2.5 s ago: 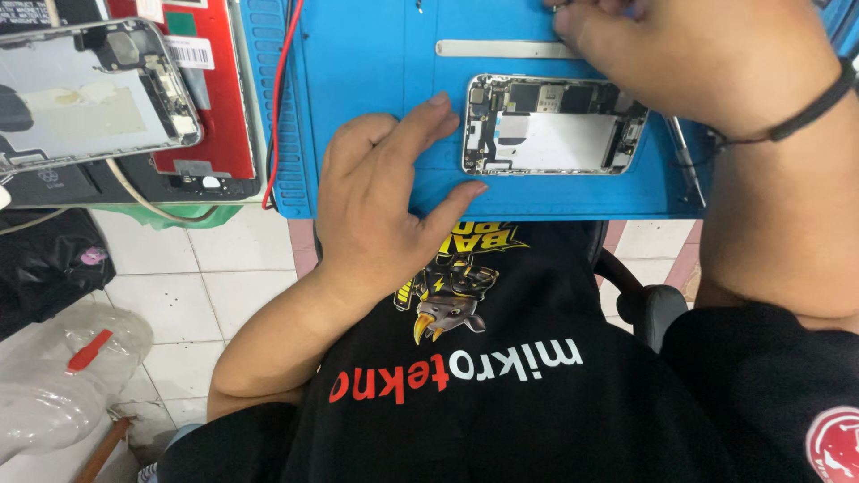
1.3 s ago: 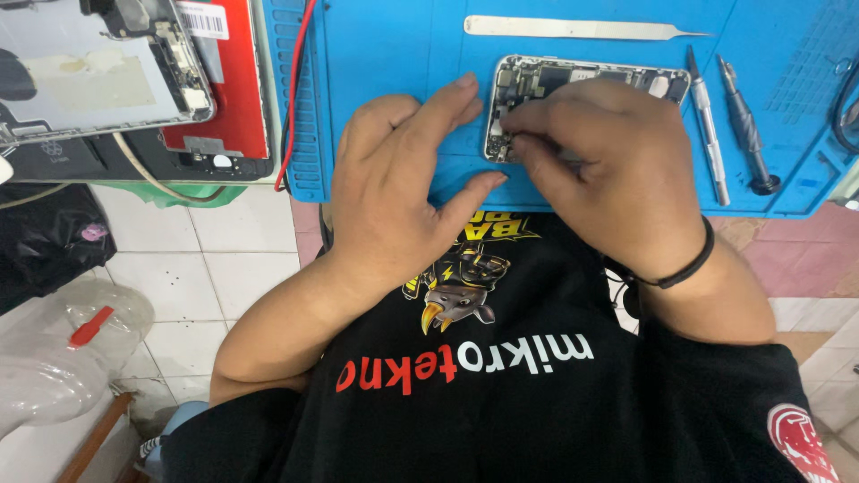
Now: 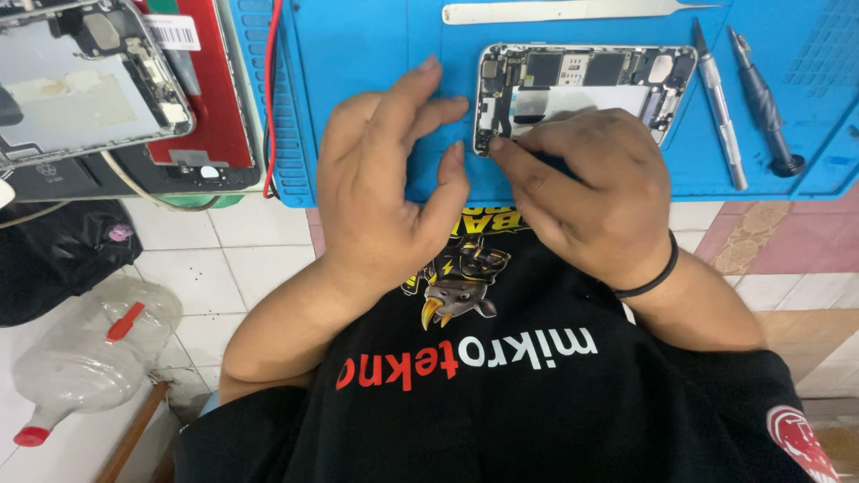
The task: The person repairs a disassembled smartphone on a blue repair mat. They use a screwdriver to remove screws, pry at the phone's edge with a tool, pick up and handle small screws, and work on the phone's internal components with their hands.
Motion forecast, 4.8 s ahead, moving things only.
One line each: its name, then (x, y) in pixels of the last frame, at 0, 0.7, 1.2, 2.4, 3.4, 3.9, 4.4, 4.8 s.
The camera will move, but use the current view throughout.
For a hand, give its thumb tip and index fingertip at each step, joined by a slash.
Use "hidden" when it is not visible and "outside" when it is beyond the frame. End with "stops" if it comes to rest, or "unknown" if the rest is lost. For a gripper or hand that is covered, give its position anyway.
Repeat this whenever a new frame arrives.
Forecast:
gray precision screwdriver: (761, 101) (761, 101) (761, 101) (761, 101) outside outside outside (553, 202)
left hand: (454, 145)/(426, 71) (461, 137)/(430, 58) (485, 131)/(441, 53) (465, 176)/(427, 191) (207, 145)/(133, 114) (197, 142)/(136, 120) (172, 164)/(85, 143) (292, 281)/(103, 198)
right hand: (516, 182)/(496, 152) (512, 167)/(499, 138) (525, 165)/(503, 145) (838, 136)/outside outside outside (364, 0)/outside (541, 249)/(546, 214)

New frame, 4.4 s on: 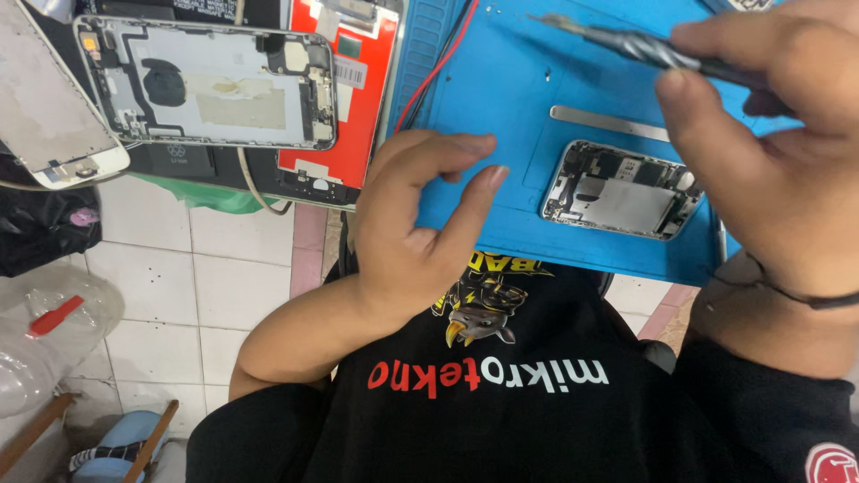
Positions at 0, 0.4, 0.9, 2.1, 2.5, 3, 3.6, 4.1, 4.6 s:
gray precision screwdriver: (655, 52) (667, 263) (653, 299) (704, 271) (690, 240) (700, 236) (674, 247) (656, 245) (630, 250)
left hand: (499, 178)/(476, 153) (564, 280)/(541, 196) (589, 310)/(601, 254) (614, 228)/(618, 175) (626, 230)/(624, 187) (628, 225)/(634, 183) (605, 221)/(626, 171) (599, 221)/(621, 170) (590, 226)/(609, 178)
right hand: (691, 112)/(718, 72) (705, 291)/(725, 266) (676, 314)/(696, 291) (750, 301)/(753, 290) (749, 279)/(744, 264) (749, 271)/(750, 251) (728, 293)/(722, 264) (707, 279)/(701, 263) (691, 311)/(675, 271)

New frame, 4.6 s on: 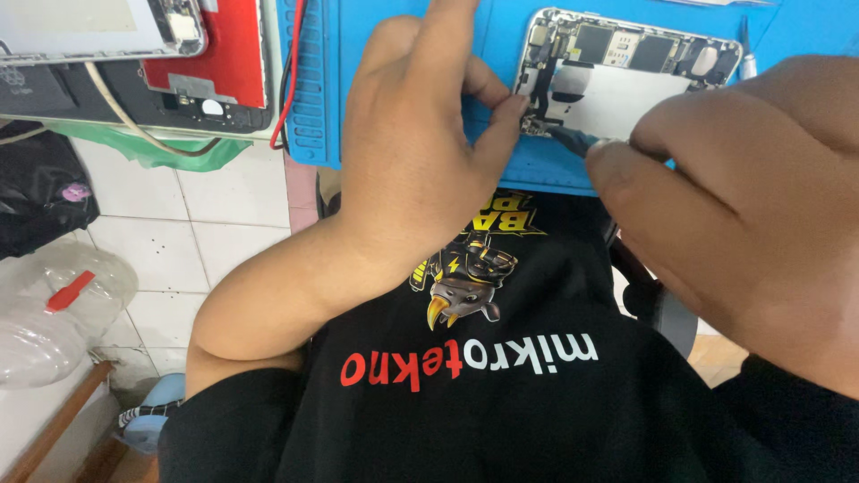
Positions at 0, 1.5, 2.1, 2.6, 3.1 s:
gray precision screwdriver: (577, 142) (539, 149) (569, 144) (604, 146) (536, 159)
left hand: (497, 102)/outside (471, 110)/outside (476, 107)/outside (457, 113)/outside (504, 163)/(551, 158)
right hand: (648, 216)/(615, 153) (578, 226)/(564, 141) (608, 191)/(595, 158) (660, 195)/(662, 164) (577, 212)/(607, 186)

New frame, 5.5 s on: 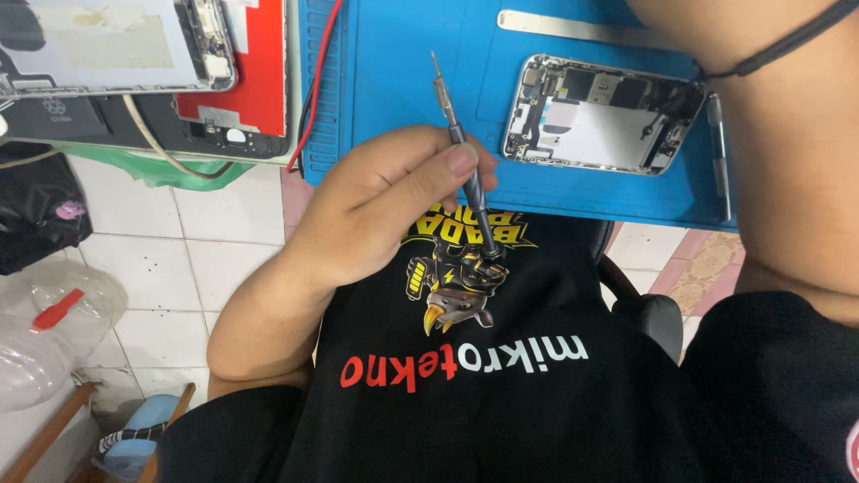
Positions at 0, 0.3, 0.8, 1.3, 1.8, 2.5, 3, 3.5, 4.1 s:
gray precision screwdriver: (466, 164) (468, 161) (464, 157) (452, 155) (446, 146) (459, 144) (460, 141) (465, 148) (707, 142)
left hand: (458, 159)/(491, 173) (460, 160)/(493, 174) (454, 159)/(488, 169) (443, 158)/(478, 171) (435, 149)/(464, 173) (451, 147)/(480, 167) (452, 146)/(481, 163) (458, 148)/(487, 161) (550, 216)/(539, 141)
right hand: (596, 40)/(594, 19) (599, 52)/(597, 31) (582, 81)/(590, 55) (520, 144)/(533, 114) (522, 141)/(535, 118) (533, 118)/(549, 106) (529, 126)/(544, 128) (559, 146)/(577, 137) (682, 207)/(686, 191)

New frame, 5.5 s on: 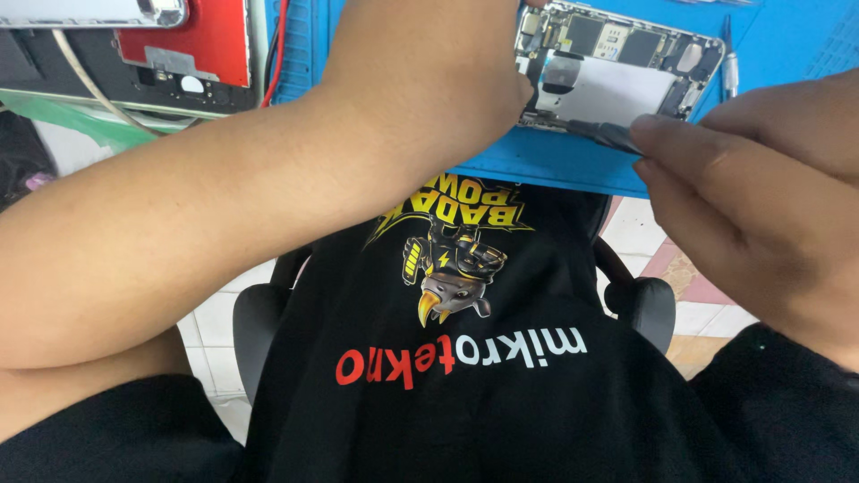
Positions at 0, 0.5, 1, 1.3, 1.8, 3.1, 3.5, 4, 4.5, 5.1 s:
gray precision screwdriver: (611, 134) (586, 134) (553, 142) (545, 142) (527, 152) (507, 139) (548, 149) hidden hidden (685, 22)
left hand: (511, 71)/(521, 28) (494, 58)/(496, 34) (492, 47)/(494, 22) (494, 54)/(493, 27) (491, 68)/(486, 43) (487, 67)/(501, 19) (483, 52)/outside (481, 82)/(449, 55) (435, 66)/(397, 46) (378, 92)/outside
right hand: (656, 178)/(643, 132) (625, 173)/(615, 132) (603, 170)/(583, 138) (591, 172)/(567, 133) (584, 215)/(566, 164) (555, 194)/(594, 176) (590, 210)/(616, 182) outside outside (739, 34)/(727, 18)

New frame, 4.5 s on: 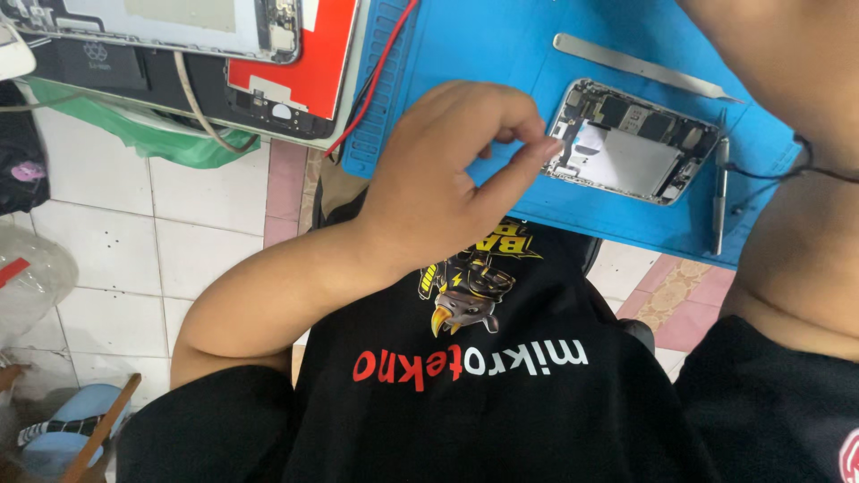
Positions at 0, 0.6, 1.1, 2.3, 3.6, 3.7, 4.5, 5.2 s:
gray precision screwdriver: hidden (701, 126) (710, 164) (624, 197) (667, 163) (661, 166) (636, 155) (620, 160)
left hand: (547, 144)/(530, 131) (535, 165)/(478, 108) (564, 187)/(536, 134) (535, 192)/(543, 101) (557, 202)/(574, 160) (558, 201)/(573, 159) (559, 197)/(574, 154) (550, 200)/(565, 158)
right hand: outside (741, 142)/(730, 127) (723, 176)/(730, 150) (649, 224)/(642, 187) (689, 194)/(696, 159) (689, 202)/(693, 165) (671, 183)/(666, 157) (649, 191)/(649, 159)

